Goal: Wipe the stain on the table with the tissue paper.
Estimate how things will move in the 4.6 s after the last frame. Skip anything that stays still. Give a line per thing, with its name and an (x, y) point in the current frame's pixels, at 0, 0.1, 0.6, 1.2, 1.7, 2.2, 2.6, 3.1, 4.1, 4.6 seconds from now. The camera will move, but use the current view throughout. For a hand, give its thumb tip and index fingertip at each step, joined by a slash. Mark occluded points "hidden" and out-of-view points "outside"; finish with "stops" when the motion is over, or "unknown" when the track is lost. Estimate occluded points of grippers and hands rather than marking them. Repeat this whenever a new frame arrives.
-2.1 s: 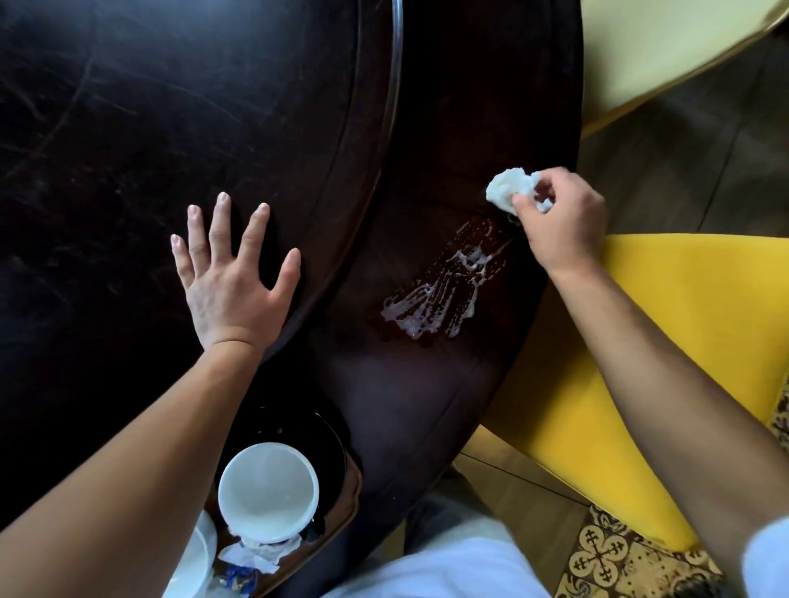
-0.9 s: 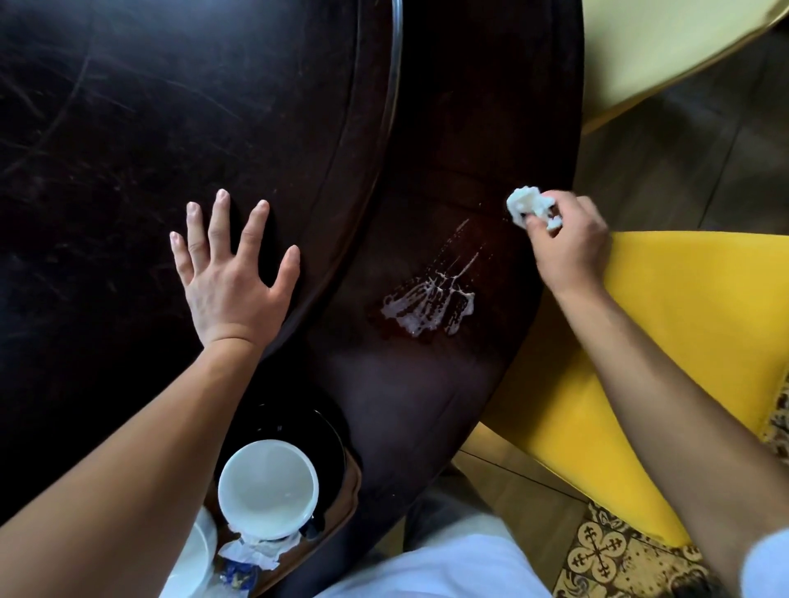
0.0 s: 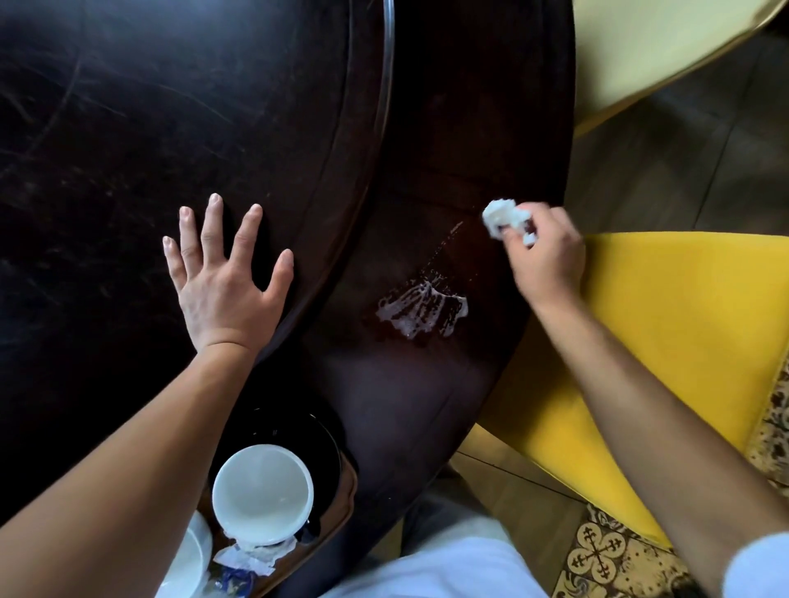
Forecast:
crumpled white tissue: (505, 219) (465, 258) (499, 190) (461, 264) (431, 299) (405, 287) (400, 349) (418, 327) (423, 291) (428, 302)
right hand: (510, 234)/(515, 219) (472, 270)/(475, 253) (503, 202)/(513, 183) (465, 276)/(470, 259) (438, 308)/(443, 291) (414, 295)/(415, 275) (412, 348)/(404, 335) (427, 341)/(427, 321) (429, 314)/(433, 292) (435, 318)/(439, 298)

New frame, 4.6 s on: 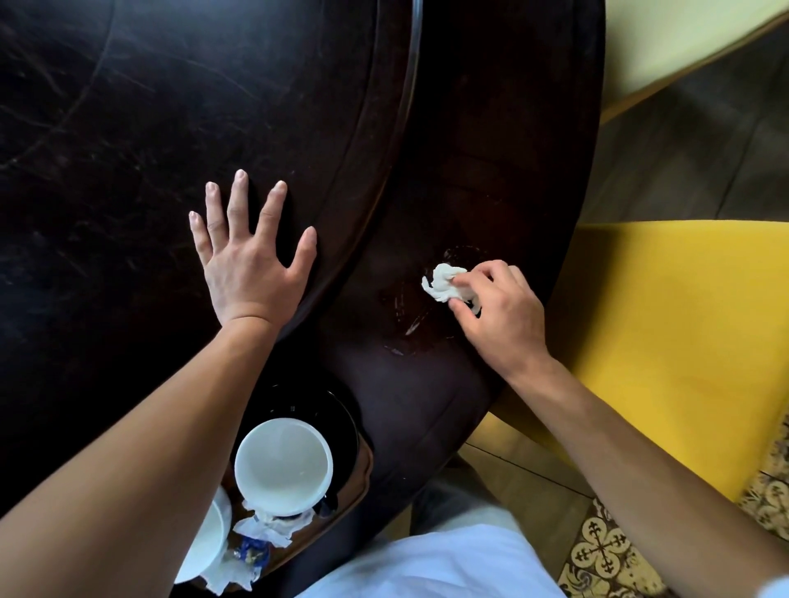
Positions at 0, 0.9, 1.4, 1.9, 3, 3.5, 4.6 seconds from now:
crumpled white tissue: (448, 285) (426, 297) (484, 220) (441, 286) (504, 225) (477, 245) (503, 220)
right hand: (455, 301)/(459, 282) (435, 316)/(440, 285) (493, 235)/(496, 212) (452, 302)/(454, 276) (516, 241)/(515, 217) (496, 261)/(494, 239) (516, 241)/(516, 216)

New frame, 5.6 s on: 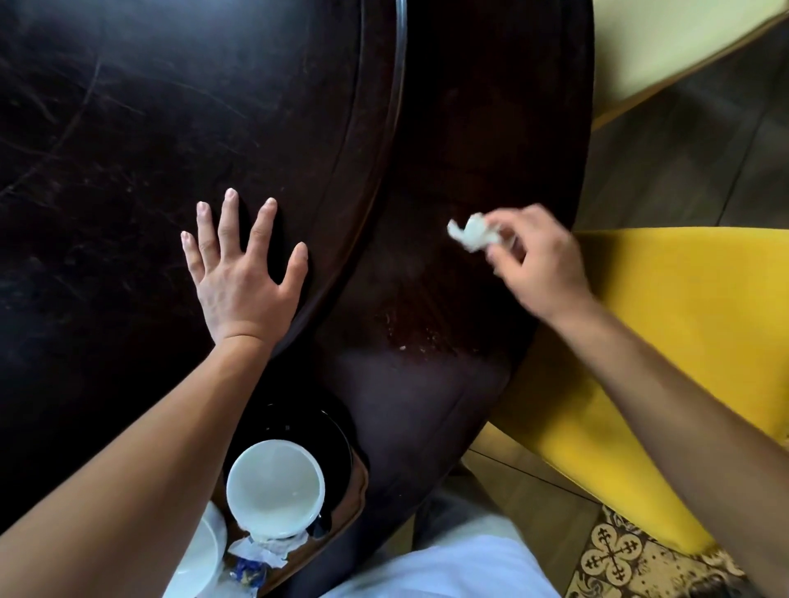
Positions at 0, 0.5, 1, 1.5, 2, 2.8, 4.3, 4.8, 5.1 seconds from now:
crumpled white tissue: (476, 233) (475, 271) (458, 272) (473, 256) (501, 253) (429, 354) (423, 349) (417, 375) (419, 372)
right hand: (494, 249)/(489, 223) (496, 284)/(481, 257) (482, 286)/(472, 257) (490, 271)/(483, 244) (518, 274)/(516, 242) (447, 367)/(438, 343) (446, 349)/(430, 334) (432, 384)/(421, 366) (439, 374)/(426, 359)

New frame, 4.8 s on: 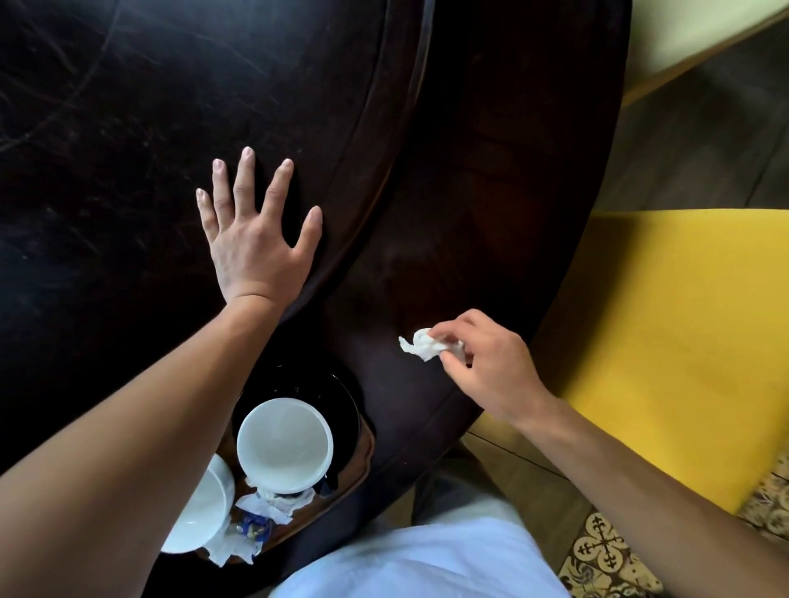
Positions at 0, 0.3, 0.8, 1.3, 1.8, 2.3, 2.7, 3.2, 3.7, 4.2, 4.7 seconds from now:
crumpled white tissue: (428, 345) (430, 342) (420, 352) (424, 387) (440, 351) (432, 390) (455, 437) (440, 454) (375, 465) (311, 528) (264, 506)
left hand: (312, 209)/(281, 163) (312, 209)/(281, 164) (315, 209)/(284, 162) (243, 264)/(215, 220) (246, 267)/(214, 223) (241, 269)/(210, 225) (241, 270)/(210, 225) (241, 272)/(210, 226) (120, 357)/(97, 313) (76, 411)/(43, 367) (85, 406)/(51, 363)
right hand: (443, 355)/(433, 336) (450, 345)/(439, 329) (439, 354)/(423, 340) (444, 392)/(421, 378) (459, 362)/(442, 343) (452, 400)/(435, 384) (469, 441)/(452, 430) (447, 458)/(434, 444) (391, 491)/(382, 467) (323, 552)/(315, 534) (277, 519)/(265, 506)

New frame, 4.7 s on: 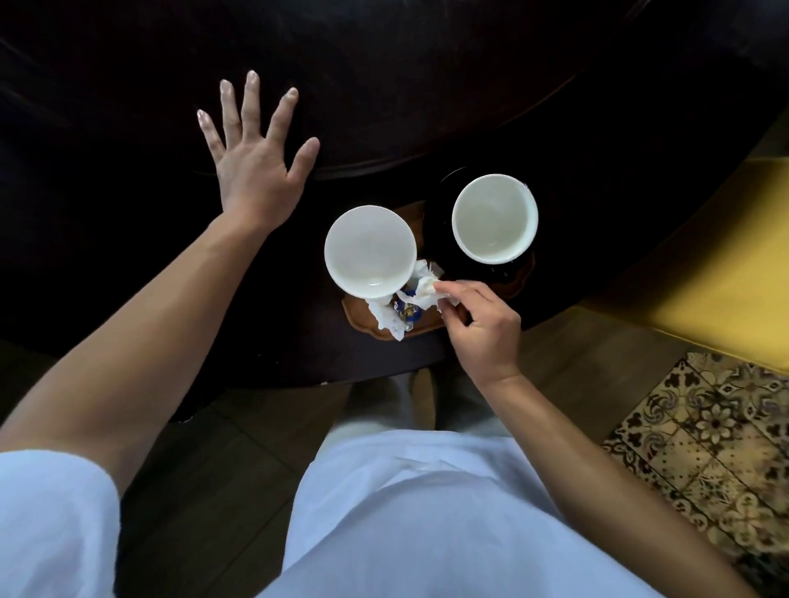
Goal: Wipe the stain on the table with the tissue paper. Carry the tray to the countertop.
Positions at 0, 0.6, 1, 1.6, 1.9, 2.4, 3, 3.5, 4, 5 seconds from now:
left hand: (313, 141)/(287, 94) (317, 139)/(291, 92) (307, 140)/(287, 95) (239, 247)/(201, 217) (317, 299)/(280, 270) (347, 299)/(319, 262) (337, 301)/(325, 266) (344, 304)/(323, 265) (350, 302)/(325, 256) (348, 304)/(319, 254)
right hand: (448, 298)/(443, 282) (446, 297)/(445, 279) (472, 287)/(463, 274) (570, 270)/(599, 221) (529, 271)/(550, 221) (520, 278)/(545, 229) (521, 276)/(536, 230) (519, 276)/(526, 241) (515, 284)/(530, 227) (525, 292)/(535, 227)

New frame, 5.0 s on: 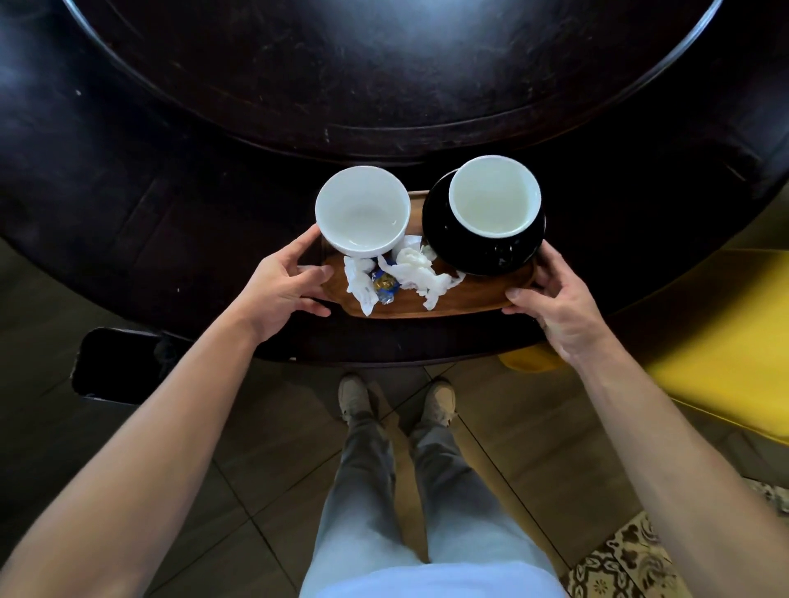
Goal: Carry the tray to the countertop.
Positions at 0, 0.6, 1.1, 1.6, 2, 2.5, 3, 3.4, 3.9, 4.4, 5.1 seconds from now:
wooden tray with bowls and scraps: (425, 256) (465, 202) (508, 62) outside hidden hidden hidden hidden hidden hidden hidden
left hand: (336, 272)/(322, 225) (313, 214)/(296, 134) (169, 67)/outside unknown
right hand: (508, 294)/(527, 242) (617, 258)/(636, 176) outside outside unknown

